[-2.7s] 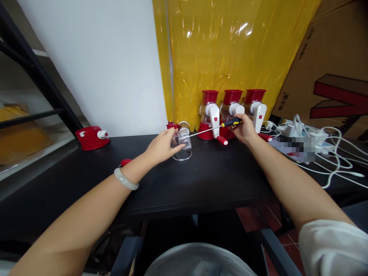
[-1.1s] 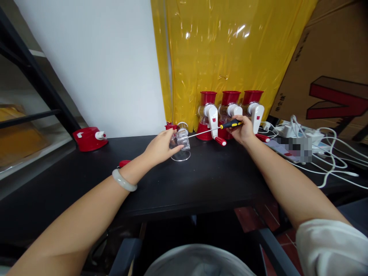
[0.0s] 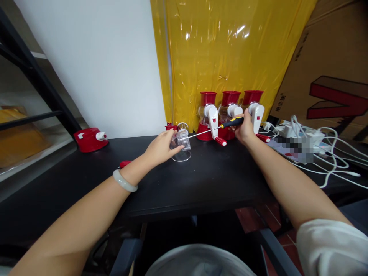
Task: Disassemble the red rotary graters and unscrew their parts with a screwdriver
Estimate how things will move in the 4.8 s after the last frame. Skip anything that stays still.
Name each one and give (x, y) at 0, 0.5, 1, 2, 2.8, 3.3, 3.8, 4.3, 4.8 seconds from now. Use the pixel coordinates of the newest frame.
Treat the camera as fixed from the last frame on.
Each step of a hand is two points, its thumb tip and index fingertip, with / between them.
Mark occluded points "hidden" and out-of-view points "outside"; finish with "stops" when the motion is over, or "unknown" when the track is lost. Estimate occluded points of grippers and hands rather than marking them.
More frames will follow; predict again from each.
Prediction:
right hand: (244, 107)/(239, 118) (238, 113)/(238, 118) (236, 115)/(238, 117) (235, 113)/(238, 118) (236, 117)/(238, 118) (233, 114)/(236, 118) (235, 113)/(235, 122) stops

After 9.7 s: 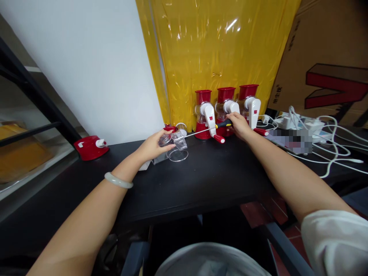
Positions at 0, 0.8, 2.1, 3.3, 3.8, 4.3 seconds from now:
right hand: (225, 115)/(228, 118) (227, 114)/(231, 117) (228, 114)/(232, 114) (227, 111)/(232, 116) (229, 109)/(232, 116) (230, 108)/(231, 115)

